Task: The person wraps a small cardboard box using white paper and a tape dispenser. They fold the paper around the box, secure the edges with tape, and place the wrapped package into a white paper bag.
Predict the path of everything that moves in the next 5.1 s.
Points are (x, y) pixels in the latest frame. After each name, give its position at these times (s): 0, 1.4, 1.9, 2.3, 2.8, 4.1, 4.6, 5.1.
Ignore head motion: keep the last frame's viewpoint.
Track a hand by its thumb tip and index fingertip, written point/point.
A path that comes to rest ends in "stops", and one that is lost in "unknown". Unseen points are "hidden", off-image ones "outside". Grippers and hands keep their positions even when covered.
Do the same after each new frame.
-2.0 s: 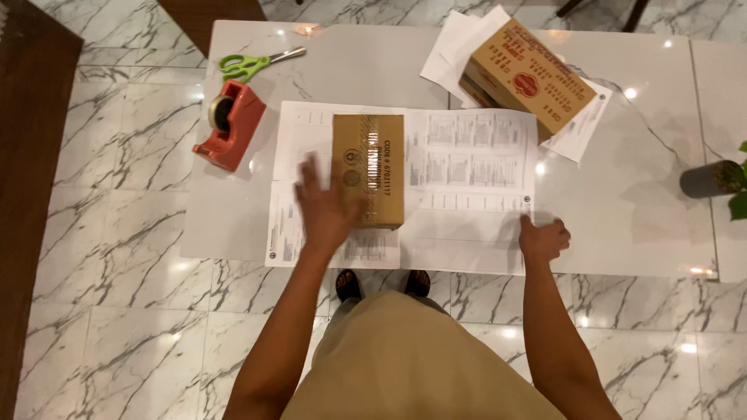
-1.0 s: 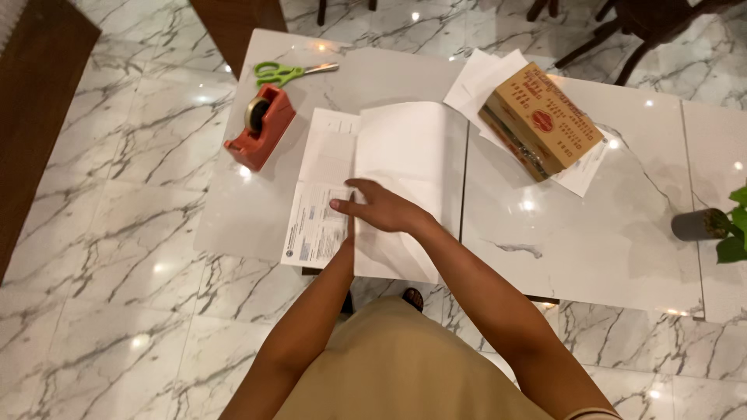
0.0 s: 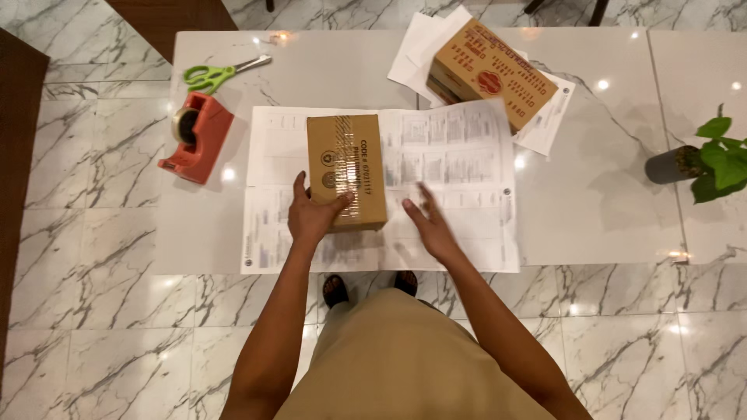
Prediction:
brown Rexona cardboard box: (347, 170) (521, 192) (566, 206) (568, 215) stops
large white sheet of taped-together printed pages: (391, 190) (366, 184) (366, 179) (366, 176) (373, 168) (321, 176) (332, 184) (320, 185)
left hand: (354, 198)/(299, 172) (271, 184)/(246, 177) (278, 152)/(267, 122) (307, 140)/(306, 92) (306, 131)/(309, 112) (267, 262)/(277, 251) (128, 152)/(133, 151) (158, 129)/(148, 137)
right hand: (404, 202)/(419, 182) (470, 223)/(528, 195) (518, 204)/(578, 186) (486, 138)/(517, 132) (503, 129)/(513, 127) (346, 202)/(360, 184) (304, 241)/(329, 202) (287, 227)/(310, 185)

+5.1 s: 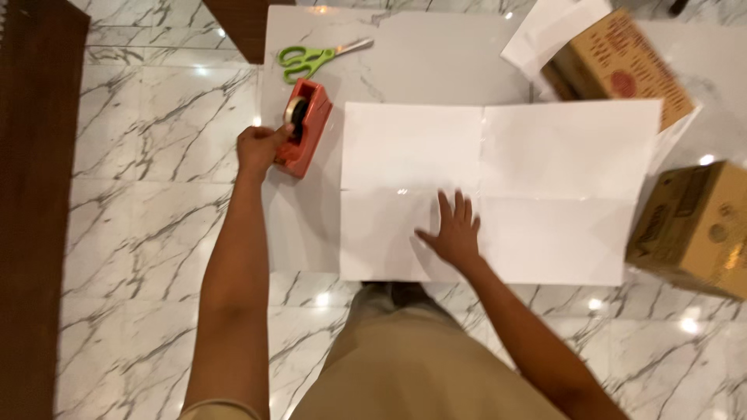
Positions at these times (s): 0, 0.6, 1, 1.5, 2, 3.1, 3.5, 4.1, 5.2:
strip of clear tape: hidden hidden hidden hidden hidden hidden (309, 174) (326, 179) (302, 187)
left hand: (290, 123)/(273, 130) (315, 119)/(305, 135) (322, 111)/(306, 134) (323, 113)/(309, 138) (308, 144)/(313, 120) (297, 167)/(295, 168) (295, 198)/(297, 187) (324, 181)/(326, 184) (285, 197)/(284, 198)
right hand: (415, 231)/(442, 187) (329, 196)/(353, 160) (329, 198)/(352, 168) (329, 161)/(336, 130) (342, 130)/(328, 98) (328, 158)/(333, 164) (309, 176)/(308, 185) (342, 186)/(339, 187) (325, 162)/(352, 149)

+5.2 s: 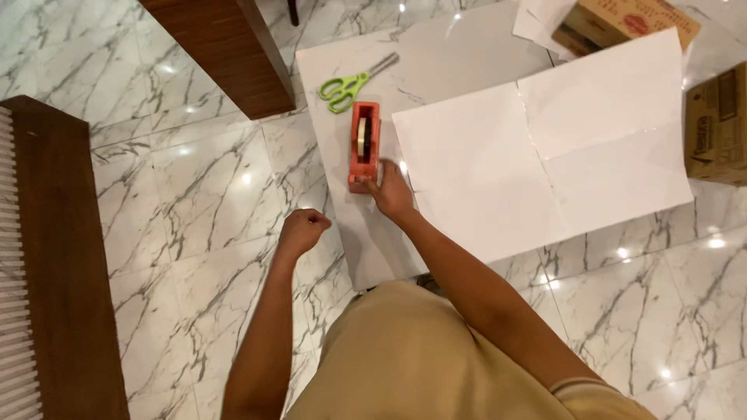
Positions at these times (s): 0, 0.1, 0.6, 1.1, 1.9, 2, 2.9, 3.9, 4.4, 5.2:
large white sheet of taped-together printed pages: (543, 159) (543, 159) (543, 159) (543, 159) (543, 159) (543, 159) (543, 159) (543, 159) (540, 183) (546, 165)
strip of clear tape: (342, 208) (344, 233) (414, 221) (427, 218) (412, 188) (409, 189) (409, 188) (408, 190) (420, 191) (410, 182)
left hand: (329, 222)/(327, 223) (339, 234)/(336, 234) (409, 225)/(405, 229) (421, 219)/(414, 222) (401, 189)/(391, 200) (399, 189)/(393, 199) (398, 190)/(390, 198) (391, 195)/(381, 197) (414, 191)/(384, 186) (402, 187)/(390, 184)
right hand: (363, 176)/(382, 157) (360, 182)/(377, 159) (435, 188)/(404, 220) (439, 210)/(433, 212) (426, 179)/(424, 181) (425, 181)/(422, 183) (422, 182)/(426, 185) (425, 183)/(438, 176) (429, 185)/(439, 182) (420, 179)/(399, 162)

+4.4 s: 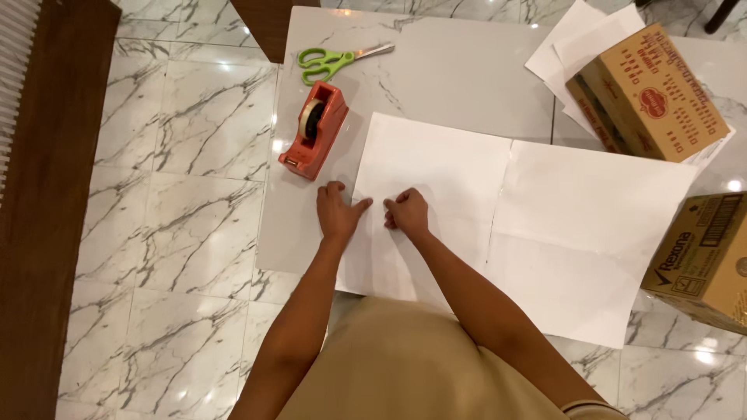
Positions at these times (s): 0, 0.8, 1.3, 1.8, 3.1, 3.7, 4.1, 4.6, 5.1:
large white sheet of taped-together printed pages: (488, 239) (488, 226) (484, 231) (488, 230) (487, 233) (484, 224) (474, 221) (470, 231) (574, 234)
strip of clear tape: (376, 204) (360, 193) (356, 185) (357, 186) (357, 190) (354, 192) hidden hidden hidden
left hand: (369, 202)/(341, 187) (354, 195)/(343, 189) (352, 195)/(351, 183) (350, 194)/(353, 190) (359, 196)/(353, 188) (345, 187)/(342, 187) (338, 179)/(337, 180) (352, 182)/(343, 175) (345, 191)/(340, 164)
right hand: (387, 201)/(399, 201) (368, 195)/(351, 171) (365, 185)/(362, 177) (366, 192)/(364, 182) (366, 186)/(364, 184) (405, 168)/(404, 146) (595, 254)/(614, 250) (593, 241)/(632, 241) outside

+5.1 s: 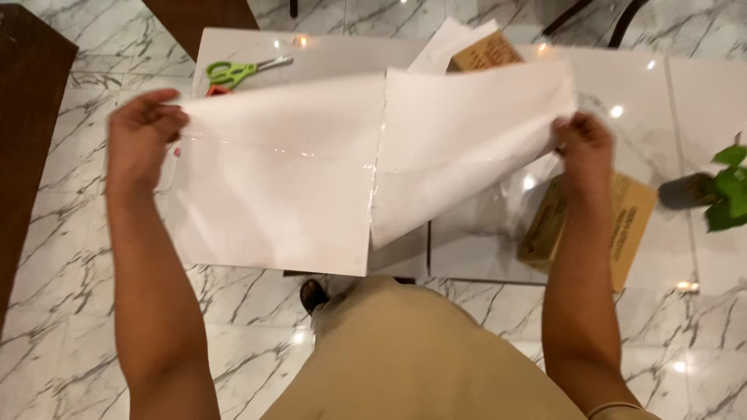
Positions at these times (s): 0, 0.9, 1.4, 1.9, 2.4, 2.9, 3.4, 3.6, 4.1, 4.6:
brown Rexona cardboard box: (601, 228) (601, 228) (601, 228) (601, 228) (601, 228) (601, 228) (601, 228) (601, 228) (577, 244) (531, 190)
large white sheet of taped-together printed pages: (376, 163) (419, 110) (398, 188) (376, 187) (352, 194) (359, 202) (355, 207) (343, 207) (349, 198) (349, 198)
left hand: (181, 120)/(176, 96) (203, 66)/(202, 65) (217, 118)/(225, 114) (244, 170)/(246, 157) (292, 184)/(268, 153) (312, 209)/(292, 178) (308, 222)/(285, 197) (326, 218)/(304, 189) (450, 220)/(432, 191) (521, 206)/(501, 164)
right hand: (560, 122)/(561, 119) (669, 136)/(679, 127) (602, 196)/(610, 195) (511, 233)/(501, 232) (391, 217)/(431, 195) (414, 231)/(441, 207) (435, 214)/(459, 201) (514, 222)/(568, 220) (599, 283)/(586, 278) (521, 237)/(534, 230)

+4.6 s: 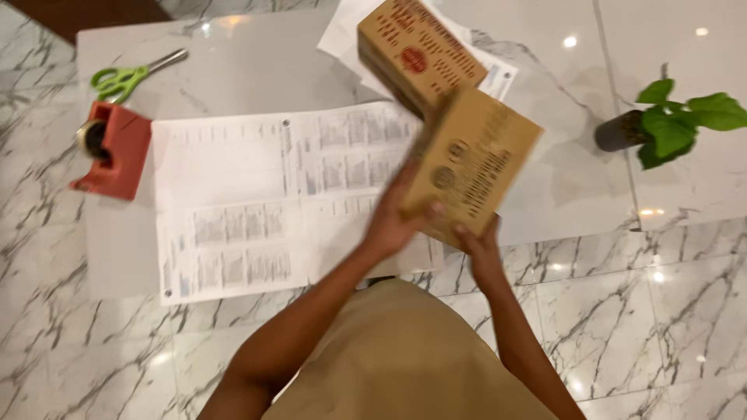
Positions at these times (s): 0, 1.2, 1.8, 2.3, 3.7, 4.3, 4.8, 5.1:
brown Rexona cardboard box: (472, 166) (295, 199) (315, 194) (348, 176) (315, 176) (326, 180) (330, 178) (333, 173)
large white sheet of taped-together printed pages: (296, 198) (296, 198) (296, 198) (296, 198) (310, 196) (273, 200) (278, 198) (281, 201)
left hand: (442, 210)/(419, 159) (245, 188)/(255, 170) (284, 242)/(258, 207) (336, 222)/(293, 192) (357, 200)/(317, 148) (328, 188)/(316, 158) (323, 188)/(307, 163) (322, 182)/(303, 159)
right hand: (461, 227)/(481, 209) (279, 229)/(279, 244) (331, 225)/(348, 212) (400, 193)/(414, 183) (422, 158)/(429, 163) (340, 161)/(346, 143) (339, 159)/(345, 140) (365, 215)/(379, 185)

